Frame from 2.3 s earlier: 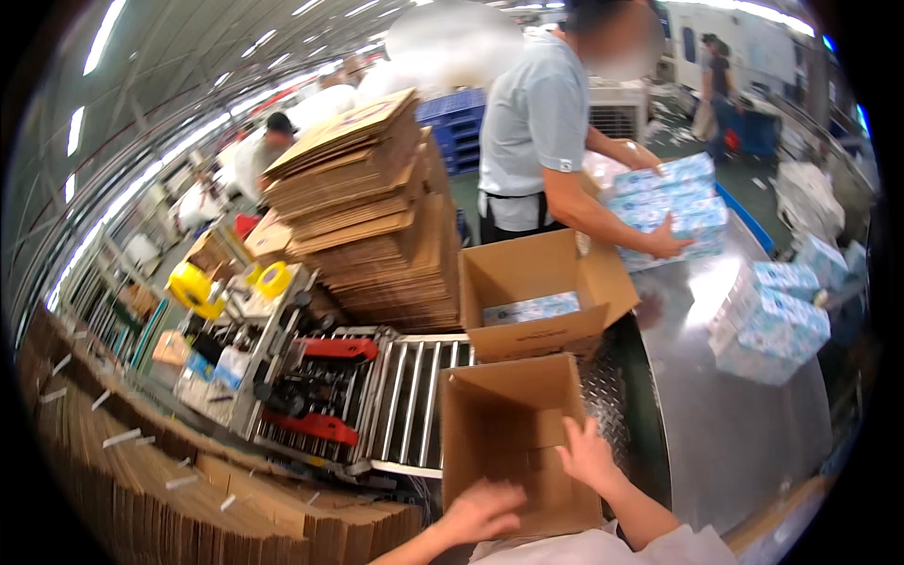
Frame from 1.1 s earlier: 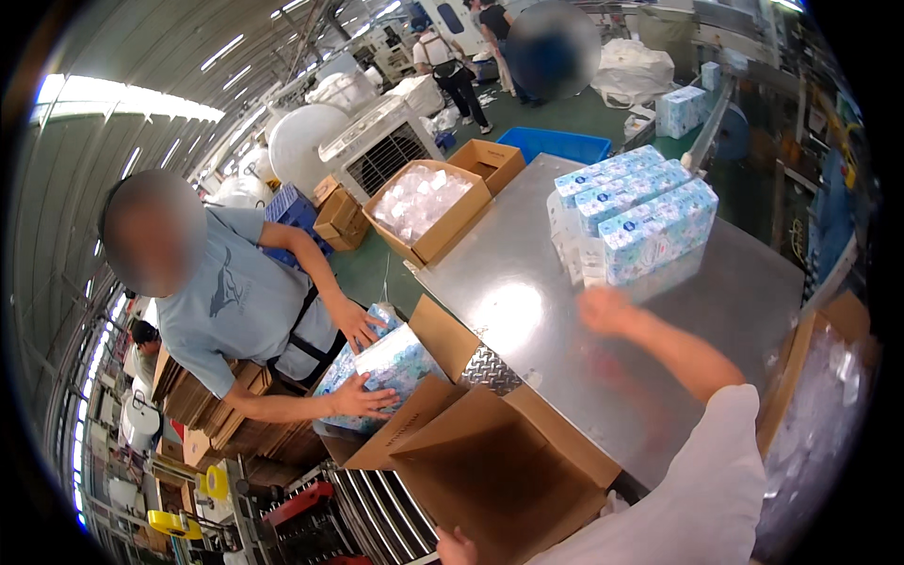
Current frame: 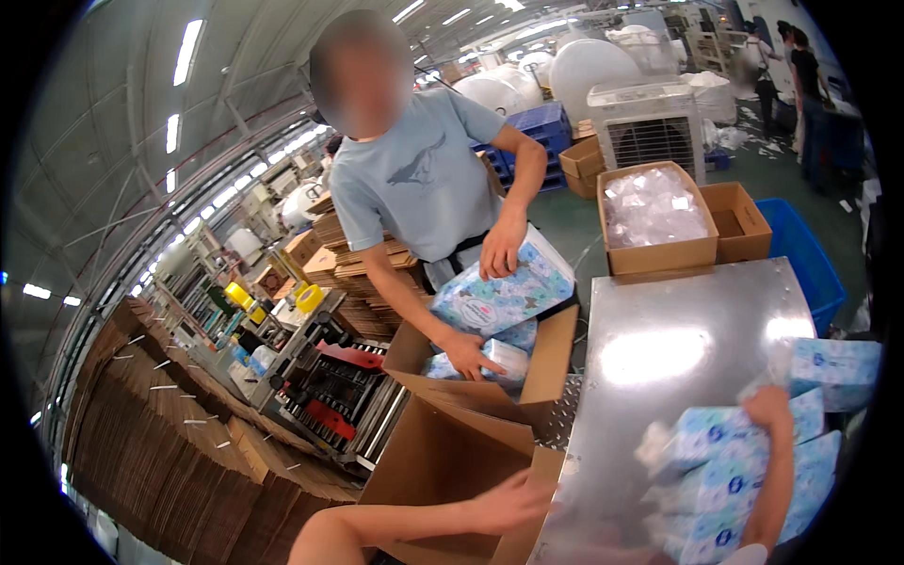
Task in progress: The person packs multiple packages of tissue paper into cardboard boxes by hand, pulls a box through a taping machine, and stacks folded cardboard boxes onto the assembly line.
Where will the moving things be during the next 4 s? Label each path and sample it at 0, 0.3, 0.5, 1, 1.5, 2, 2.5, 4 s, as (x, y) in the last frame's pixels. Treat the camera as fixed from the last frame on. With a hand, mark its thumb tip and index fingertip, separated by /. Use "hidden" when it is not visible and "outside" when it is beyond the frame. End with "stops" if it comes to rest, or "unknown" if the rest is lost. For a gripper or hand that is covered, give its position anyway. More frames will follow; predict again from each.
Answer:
three blue tissue packs: (742, 480) (691, 538) (683, 545) (625, 529) (455, 495) (420, 476) (439, 483) (470, 485)
left hand: (524, 521)/(558, 504) outside outside/(658, 529) (578, 518)/(593, 464) (370, 532)/(387, 500) (411, 481)/(404, 454) (440, 464)/(436, 454) (533, 525)/(532, 521)
right hand: (749, 401)/(759, 405) (651, 541)/(652, 535) unknown

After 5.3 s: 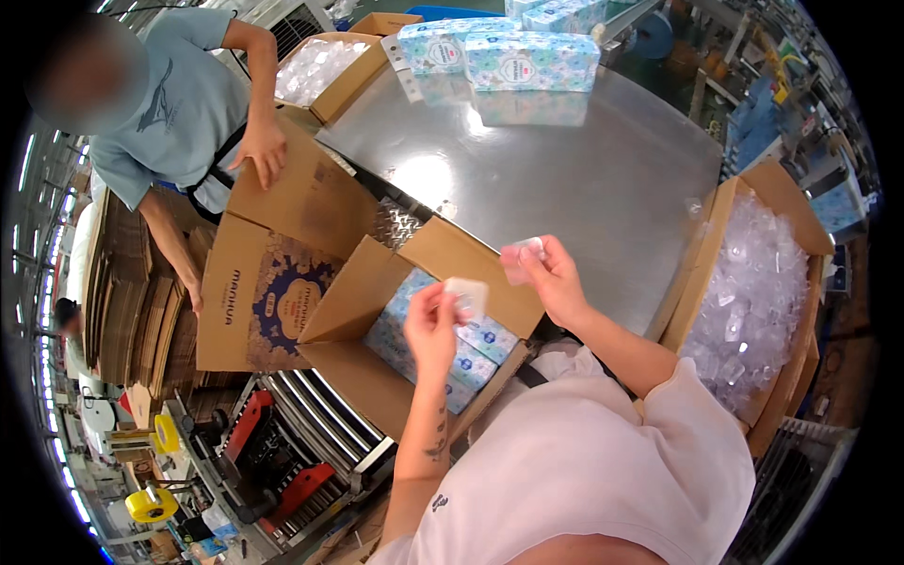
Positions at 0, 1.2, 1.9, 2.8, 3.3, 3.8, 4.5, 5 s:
brown cardboard box: (421, 328) (421, 328) (421, 328) (401, 323) (410, 320) (410, 315) (414, 318) (416, 324)
three blue tissue packs: hidden hidden (497, 54) (497, 54) (521, 53) (526, 68) (533, 74) (527, 91)
left hand: (449, 297)/(444, 285) (299, 115)/(295, 92) (438, 291)/(429, 277) (503, 330)/(493, 321) (502, 332)/(488, 328) (511, 319)/(492, 323) (514, 318)/(496, 319) (510, 324)/(494, 330)
right hand: (523, 253)/(521, 253) (448, 236)/(437, 219) (463, 235)/(456, 210) (467, 232)/(460, 212) (534, 68)/(532, 64) (515, 49)/(516, 38) (489, 40)/(495, 47) (494, 43)/(505, 46)

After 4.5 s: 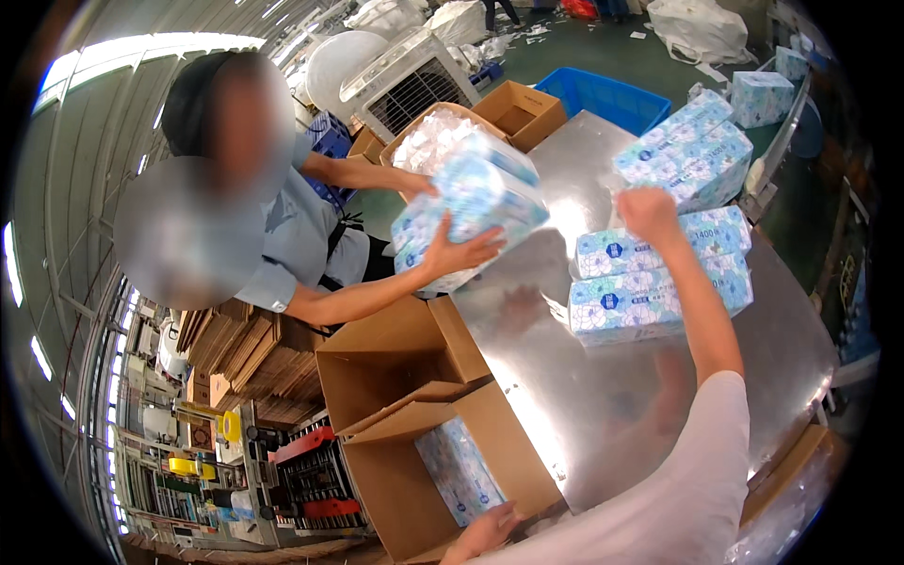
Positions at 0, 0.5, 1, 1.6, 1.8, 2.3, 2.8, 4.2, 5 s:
brown cardboard box: (449, 473) (450, 476) (441, 476) (441, 476) (441, 476) (441, 476) (441, 476) (447, 479) (474, 471)
three blue tissue packs: (664, 261) (660, 256) (640, 361) (610, 418) (614, 401) (486, 418) (448, 469) (448, 469) (475, 467)
left hand: (521, 517)/(514, 503) (516, 519)/(508, 510) (505, 463)/(497, 444) (542, 410)/(558, 404) (546, 409)/(563, 401) (426, 539)/(419, 497) (378, 520)/(352, 507) (439, 547)/(433, 529) (415, 422)/(416, 426)
right hand: (622, 198)/(629, 206) (634, 182)/(649, 185) (539, 370)/(572, 347) (693, 400)/(662, 399) (682, 366)/(654, 370) (559, 398)/(541, 390) (473, 455)/(472, 439) (401, 458)/(402, 432) (525, 515)/(527, 512)

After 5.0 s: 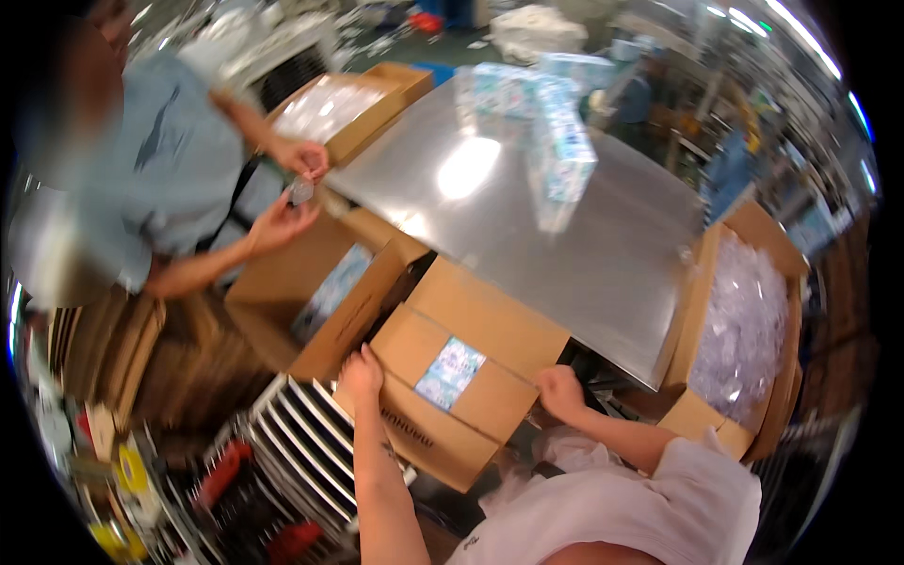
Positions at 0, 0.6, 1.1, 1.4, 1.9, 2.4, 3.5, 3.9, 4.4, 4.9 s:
brown cardboard box: (455, 370) (457, 441) (329, 460) (251, 476) (215, 512) (217, 527) hidden hidden hidden hidden
three blue tissue packs: (449, 373) (460, 447) hidden hidden hidden hidden hidden hidden hidden hidden
brown cardboard box: hidden hidden hidden hidden hidden hidden (302, 492) (392, 421) (381, 428) (429, 405)
left hand: (364, 349)/(361, 363) (366, 463)/(376, 466) (275, 457)/(266, 462) (267, 451)/(252, 446) (238, 496)/(214, 497) unknown
right hand: (536, 378)/(534, 379) (525, 414)/(513, 409) (380, 424)/(386, 407) (269, 432)/(273, 414) (526, 395)/(533, 389) (449, 395)/(452, 390) (451, 400)/(444, 362) (432, 356)/(449, 329) (412, 347)/(437, 328) (442, 303)/(452, 293)

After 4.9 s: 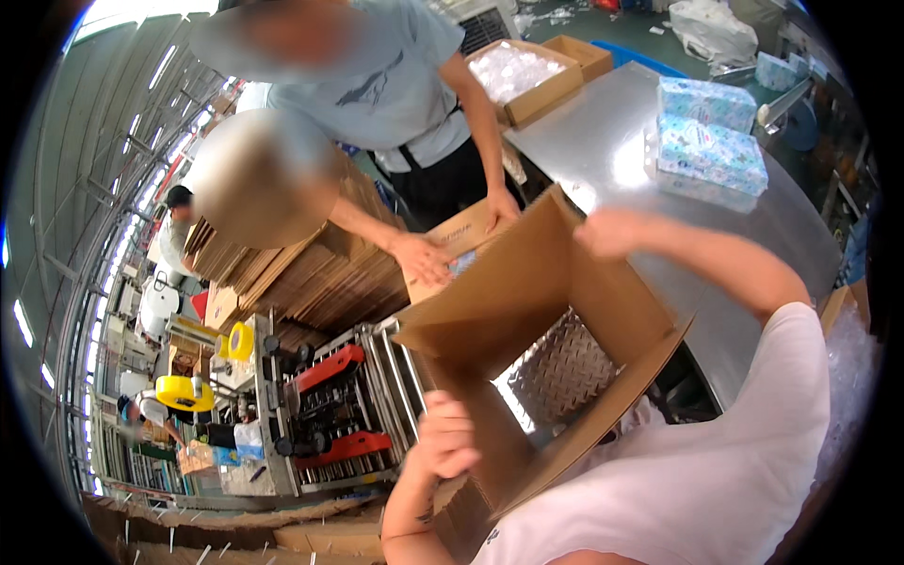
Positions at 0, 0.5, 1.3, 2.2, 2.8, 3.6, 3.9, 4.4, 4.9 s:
brown cardboard box: (537, 353) (528, 355) (560, 343) (518, 360) (521, 368) (564, 336) (602, 309) (594, 289) (553, 324)
three blue tissue packs: (709, 141) (709, 141) (709, 141) (709, 141) (709, 141) (707, 134) (708, 155) (696, 123) (692, 159)
left hand: (485, 443)/(468, 445) (503, 491)/(514, 459) (444, 394)/(458, 381) (512, 416)/(490, 387) (462, 413)/(451, 400) (532, 369)/(501, 352) (520, 232)/(546, 223) (534, 194)/(558, 197) (552, 253)/(549, 232)
right hand: (578, 267)/(590, 261) (564, 344)/(553, 314) (629, 276)/(616, 271) (547, 363)/(539, 324) (583, 350)/(581, 346) (681, 173)/(692, 147) (690, 188)/(687, 162) (683, 79)/(687, 78) (657, 105)/(656, 111)

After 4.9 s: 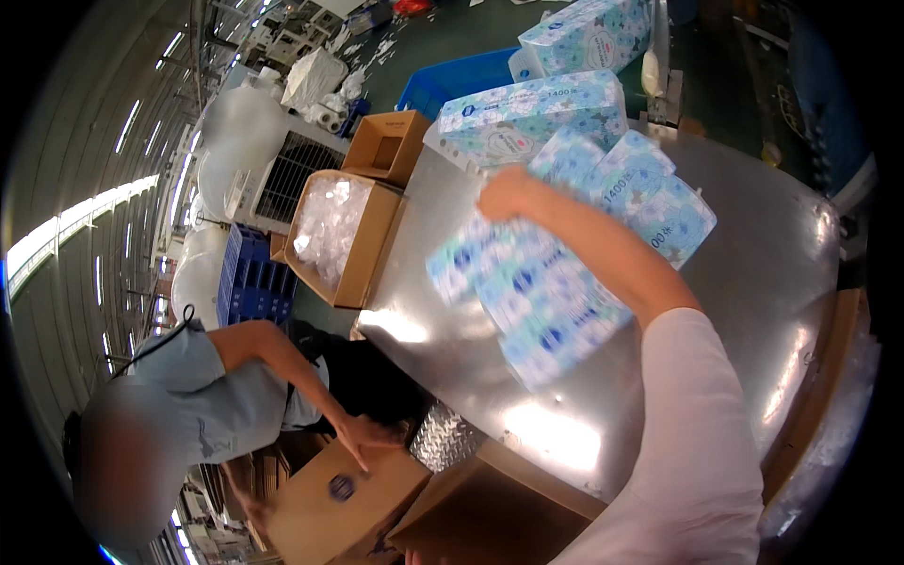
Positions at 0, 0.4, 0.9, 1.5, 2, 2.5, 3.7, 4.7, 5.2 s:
brown cardboard box: (494, 516) (496, 552) stops
three blue tissue packs: (572, 257) (581, 417) (575, 414) (474, 561) (477, 557) (507, 528) (526, 525) stops
left hand: (433, 534)/(424, 511) (607, 519)/(602, 483) (522, 449)/(516, 418) outside (496, 551)/(473, 551) (497, 508)/(477, 508) (544, 491)/(556, 474) (576, 549)/(566, 530) outside/(585, 558)
right hand: (482, 214)/(489, 212) (560, 374)/(544, 358) (630, 318)/(606, 333) (540, 512)/(530, 497) (521, 544)/(504, 538) (506, 516)/(479, 503) (789, 469)/(806, 453) unknown

